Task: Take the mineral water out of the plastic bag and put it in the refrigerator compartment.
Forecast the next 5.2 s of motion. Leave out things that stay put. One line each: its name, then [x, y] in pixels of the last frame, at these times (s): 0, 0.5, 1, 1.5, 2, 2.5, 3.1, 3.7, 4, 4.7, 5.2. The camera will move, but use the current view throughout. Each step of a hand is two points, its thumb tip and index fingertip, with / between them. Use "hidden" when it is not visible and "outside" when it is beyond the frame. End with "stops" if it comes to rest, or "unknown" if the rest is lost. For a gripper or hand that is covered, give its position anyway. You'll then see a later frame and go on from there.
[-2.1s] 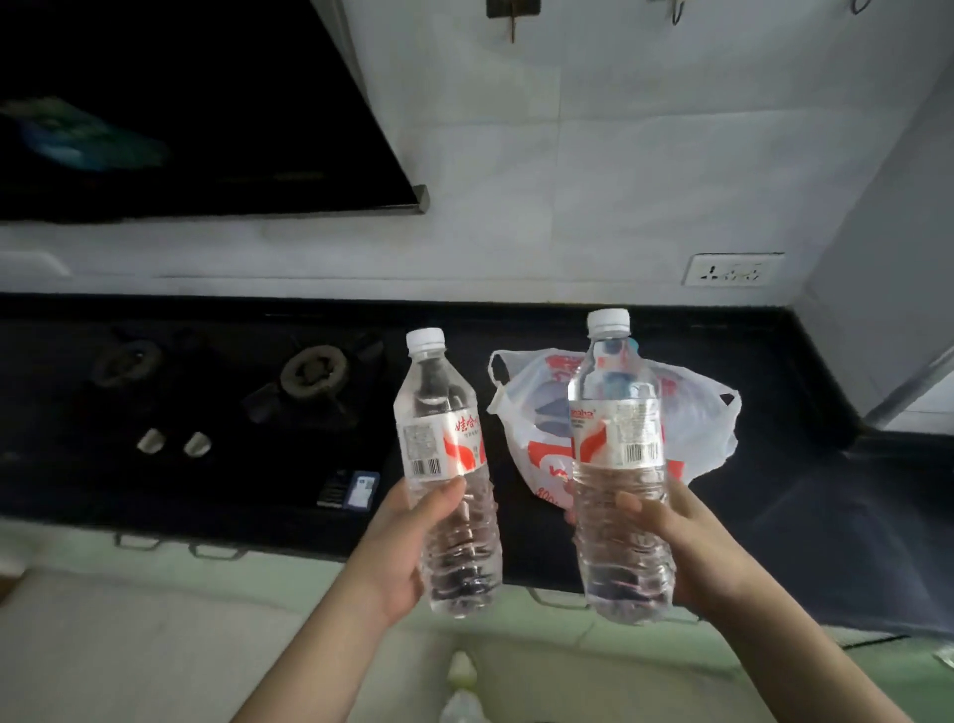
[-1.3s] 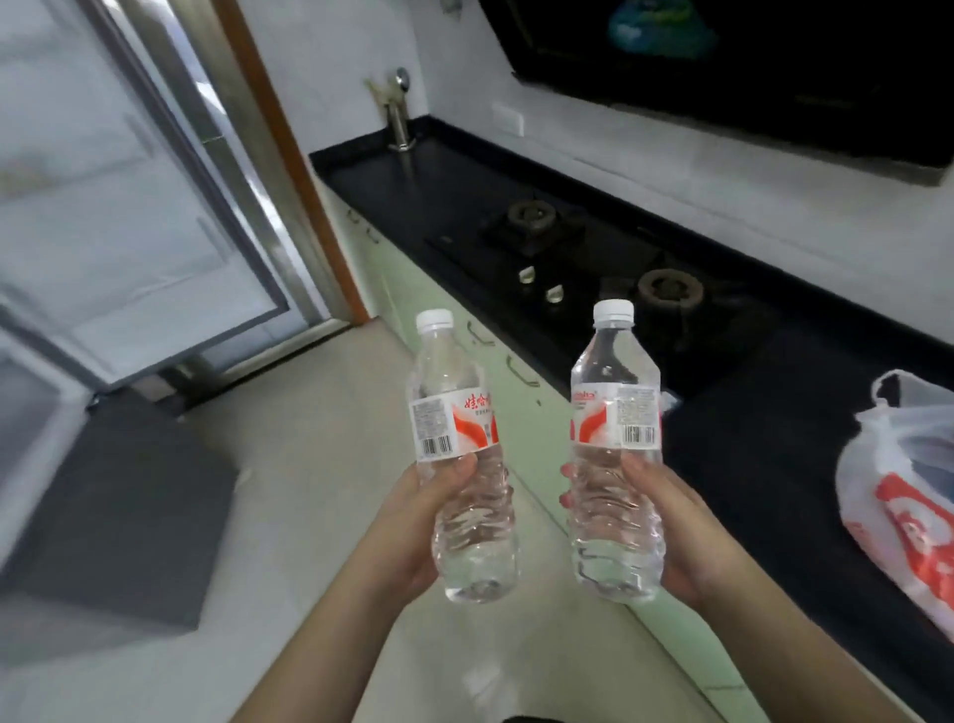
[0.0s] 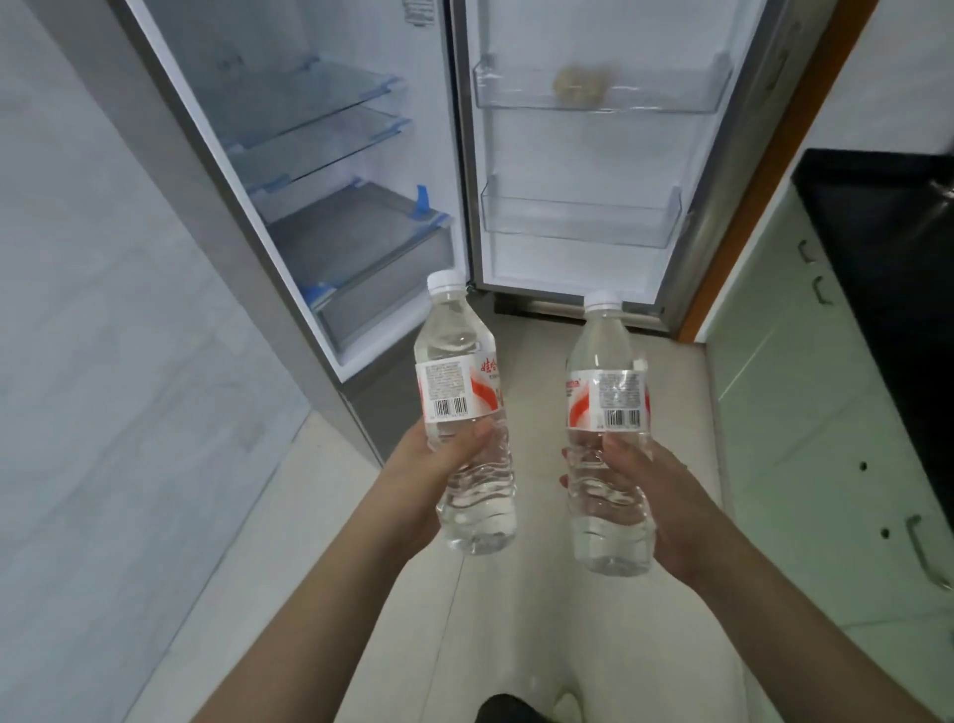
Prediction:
clear water bottle with red and white label: [464, 413] [383, 282] [328, 156] [348, 64] [301, 35] [232, 32] [229, 40] [225, 32] stops
clear water bottle with red and white label: [608, 432] [490, 262] [420, 145] [424, 51] [367, 11] outside [278, 19] [260, 19] stops
left hand: [494, 429]/[496, 419] [408, 300]/[409, 299] [349, 174]/[347, 174] [372, 88]/[356, 89] [334, 62]/[302, 60] [267, 64]/[237, 51] [260, 68]/[229, 55] [250, 58]/[210, 48] [247, 57]/[208, 49] [257, 63]/[233, 70] [301, 104]/[280, 88]
right hand: [599, 447]/[573, 436] [481, 277]/[479, 297] [415, 159]/[419, 173] [420, 75]/[413, 73] [364, 45]/[360, 27] [295, 35]/[293, 11] [282, 53]/[280, 35] [266, 51]/[260, 36] [265, 53]/[257, 41] [289, 81]/[295, 77] [333, 99]/[332, 86]

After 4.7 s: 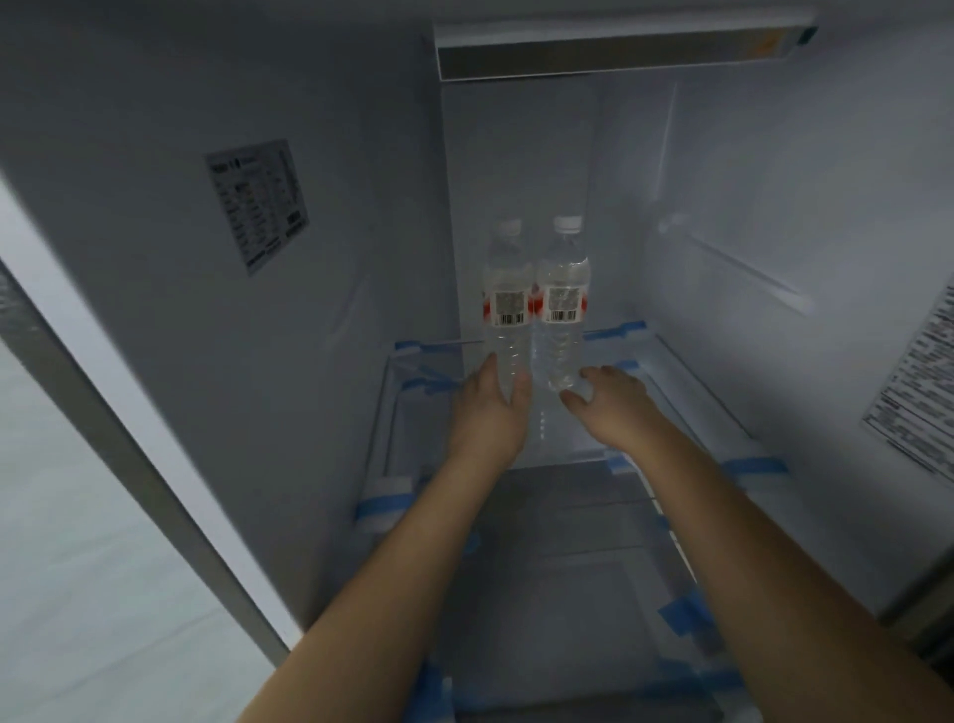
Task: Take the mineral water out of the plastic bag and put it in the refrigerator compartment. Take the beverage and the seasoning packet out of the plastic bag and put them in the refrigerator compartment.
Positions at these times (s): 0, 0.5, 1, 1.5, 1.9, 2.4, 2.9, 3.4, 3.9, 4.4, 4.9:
left hand: [523, 370]/[493, 354] [546, 475]/[533, 421] [648, 636]/[623, 542] outside/[780, 693] outside unknown
right hand: [563, 391]/[583, 373] [611, 483]/[627, 440] [749, 640]/[741, 572] outside outside unknown

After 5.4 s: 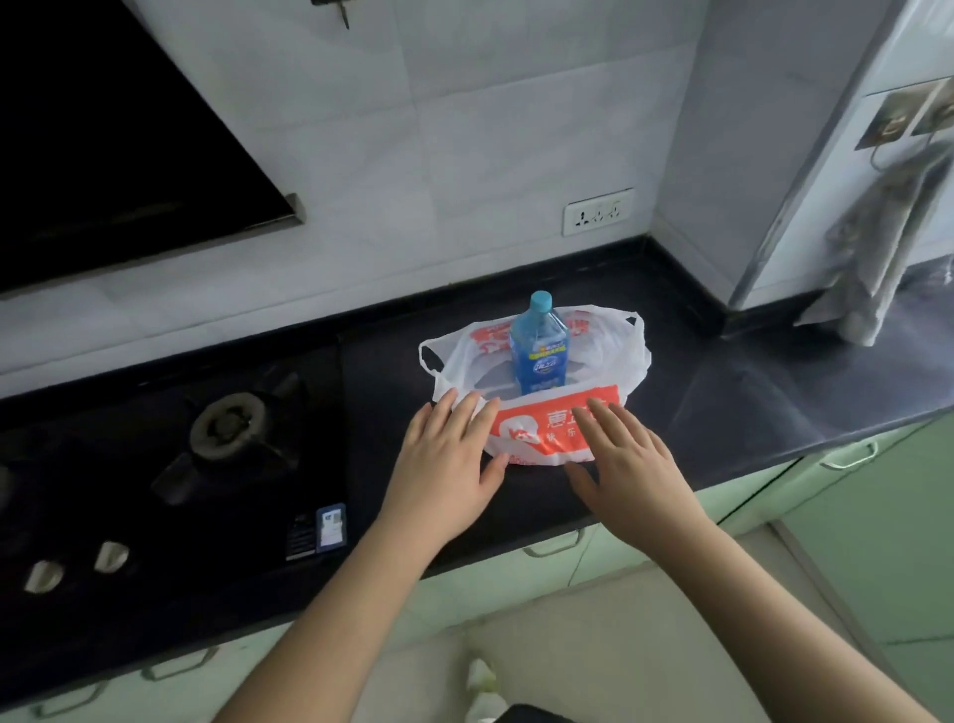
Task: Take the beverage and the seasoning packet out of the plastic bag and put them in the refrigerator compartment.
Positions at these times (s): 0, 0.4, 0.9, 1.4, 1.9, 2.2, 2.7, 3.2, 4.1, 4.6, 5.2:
blue beverage bottle: [540, 349] [540, 349] [540, 349] [540, 349] [540, 349] [540, 349] [538, 345] [538, 343] [503, 320] [439, 313] [414, 340]
red seasoning packet: hidden hidden hidden [538, 402] [538, 402] [538, 402] [538, 402] [538, 402] [528, 406] [533, 385] [518, 327]
left hand: [506, 447]/[493, 393] [511, 398]/[507, 356] [515, 415]/[530, 392] [510, 442]/[515, 435] [522, 426]/[525, 420] [522, 388]/[516, 373] [540, 371]/[509, 330] [550, 369]/[514, 329] [520, 340]/[487, 305] [439, 298]/[446, 302] [383, 308]/[431, 312]
right hand: [565, 456]/[577, 398] [538, 403]/[553, 361] [559, 404]/[559, 378] [573, 439]/[576, 433] [564, 418]/[560, 409] [547, 422]/[543, 402] [586, 382]/[576, 385] [543, 412]/[537, 387] [538, 421]/[538, 393] [536, 395]/[538, 376] [539, 328]/[541, 331]

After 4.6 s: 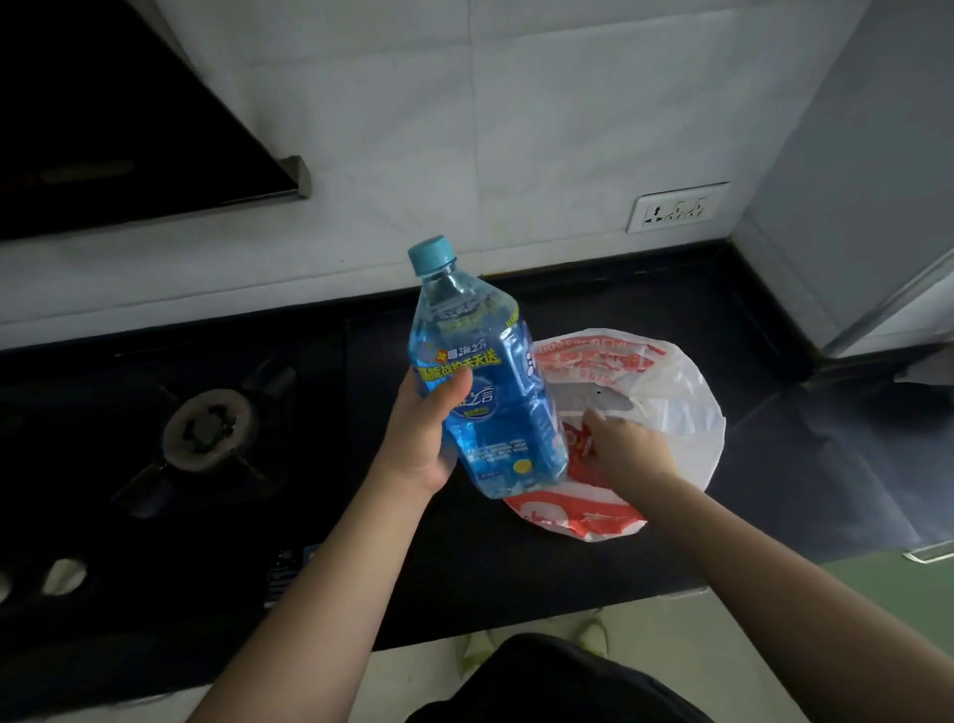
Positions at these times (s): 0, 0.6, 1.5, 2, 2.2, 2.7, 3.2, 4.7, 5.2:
blue beverage bottle: [481, 376] [450, 412] [422, 568] outside outside hidden hidden hidden hidden
red seasoning packet: [584, 452] [601, 420] [640, 511] outside outside hidden hidden hidden hidden
left hand: [488, 368]/[489, 344] [404, 367]/[469, 367] [451, 595]/[407, 510] outside outside unknown
right hand: [580, 449]/[584, 424] [614, 405]/[613, 401] [640, 486]/[627, 465] [449, 680]/[431, 659] outside unknown

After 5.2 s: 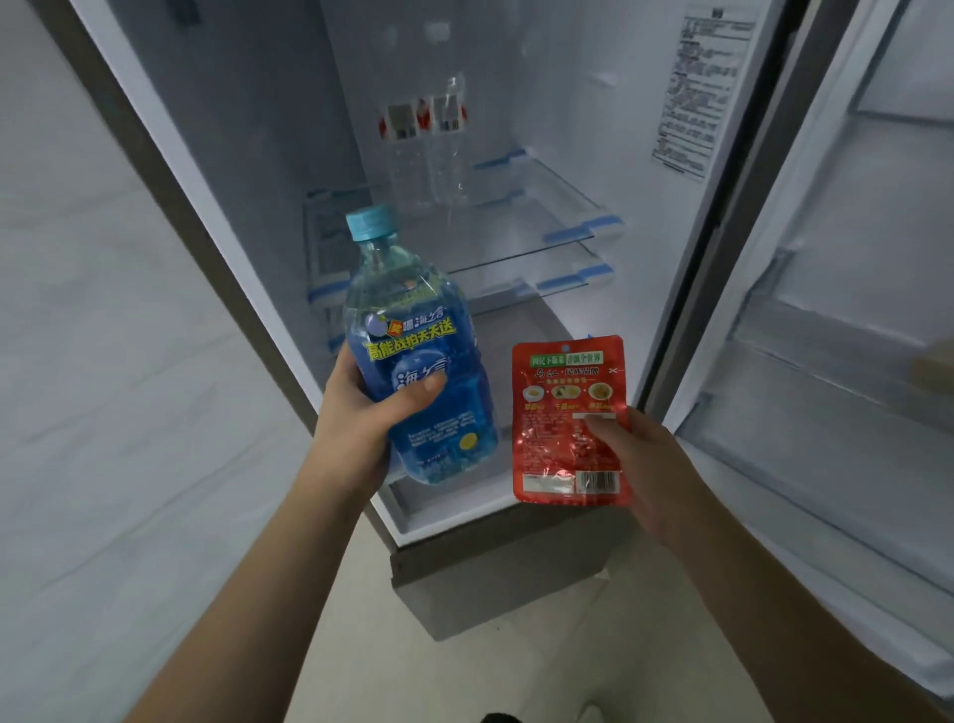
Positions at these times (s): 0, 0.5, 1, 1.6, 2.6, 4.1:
blue beverage bottle: [417, 353] [422, 312] [393, 303] [384, 300] [417, 257] [431, 145]
red seasoning packet: [569, 422] [529, 390] [491, 381] [471, 375] [472, 386] [472, 386]
left hand: [440, 382]/[416, 343] [444, 334]/[410, 313] [411, 328]/[387, 311] [405, 318]/[374, 312] [434, 276]/[404, 263] [441, 167]/[394, 140]
right hand: [582, 409]/[581, 403] [534, 375]/[531, 381] [490, 372]/[493, 377] [476, 364]/[474, 372] [496, 263]/[482, 256] [444, 198]/[458, 155]

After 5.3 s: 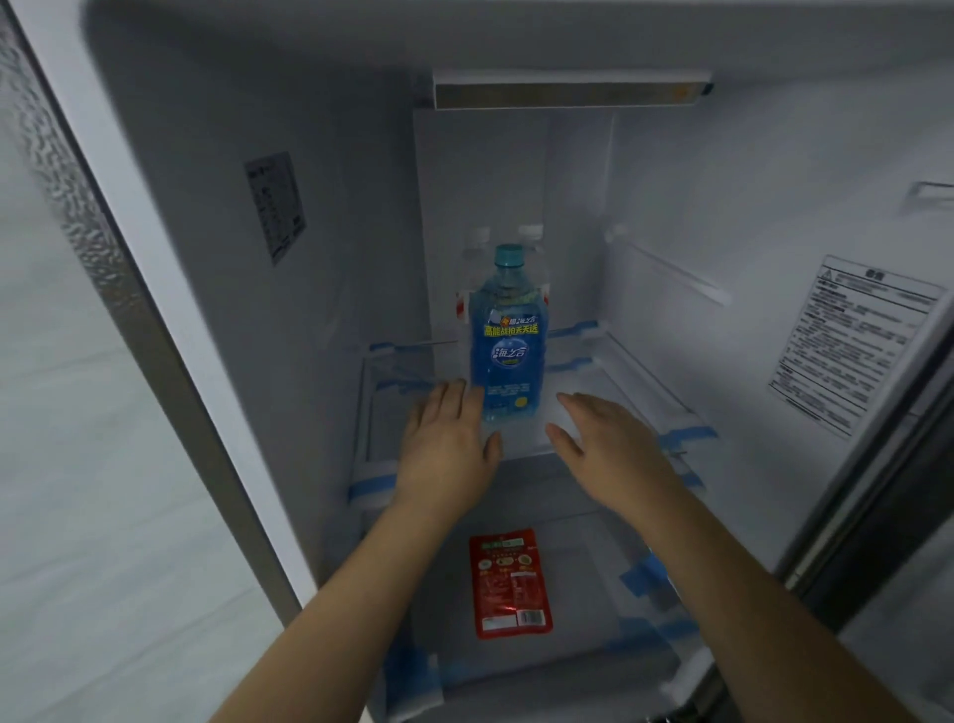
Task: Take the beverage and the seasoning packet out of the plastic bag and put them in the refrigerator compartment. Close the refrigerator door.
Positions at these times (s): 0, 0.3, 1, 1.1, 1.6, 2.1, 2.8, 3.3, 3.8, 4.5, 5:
refrigerator door: [902, 634] [902, 634] [902, 634] [902, 634] [902, 634] [902, 634] [902, 634] outside hidden outside outside
left hand: [496, 426]/[474, 377] [491, 474]/[478, 419] [576, 630]/[551, 554] [631, 676]/[595, 597] outside outside outside outside unknown
right hand: [551, 425]/[563, 391] [543, 482]/[551, 437] [660, 650]/[649, 578] outside/[700, 639] outside outside outside outside unknown

